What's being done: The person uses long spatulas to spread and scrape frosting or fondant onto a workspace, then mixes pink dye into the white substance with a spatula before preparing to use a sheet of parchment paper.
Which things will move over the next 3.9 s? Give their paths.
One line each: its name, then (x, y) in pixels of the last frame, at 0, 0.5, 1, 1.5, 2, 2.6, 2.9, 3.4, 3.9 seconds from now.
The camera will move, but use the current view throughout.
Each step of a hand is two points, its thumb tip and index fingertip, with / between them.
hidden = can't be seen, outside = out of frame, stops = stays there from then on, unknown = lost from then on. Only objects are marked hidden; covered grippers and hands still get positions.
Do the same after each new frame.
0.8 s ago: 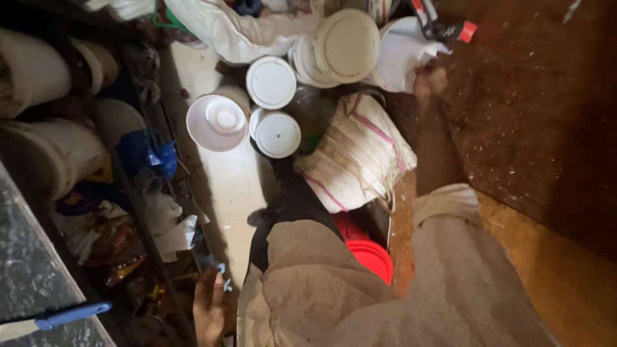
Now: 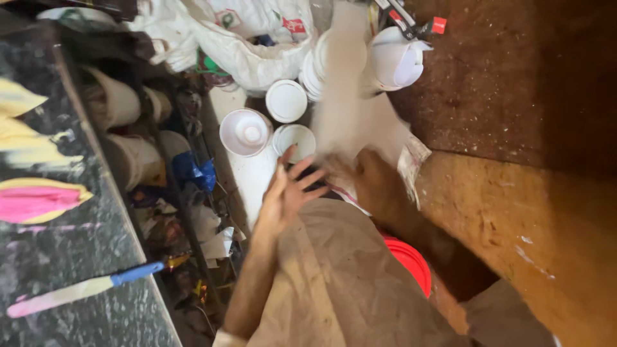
white parchment paper sheet: (352, 111) (306, 127) (339, 135) (410, 118) (429, 116) (379, 108) (371, 107) (407, 118) (391, 144)
left hand: (282, 178)/(288, 154) (288, 165)/(292, 142) (189, 147)/(223, 98) (351, 97)/(342, 78) (331, 89)/(297, 42) (361, 85)/(339, 4) (310, 64)/outside (396, 139)/(411, 110) (357, 163)/(377, 150)
right hand: (342, 178)/(341, 164) (364, 142)/(360, 124) (383, 140)/(384, 125) (454, 149)/(457, 138) (514, 144)/(522, 134) (424, 138)/(513, 63) (442, 92)/(453, 75) (489, 137)/(483, 109) (488, 218)/(514, 196)

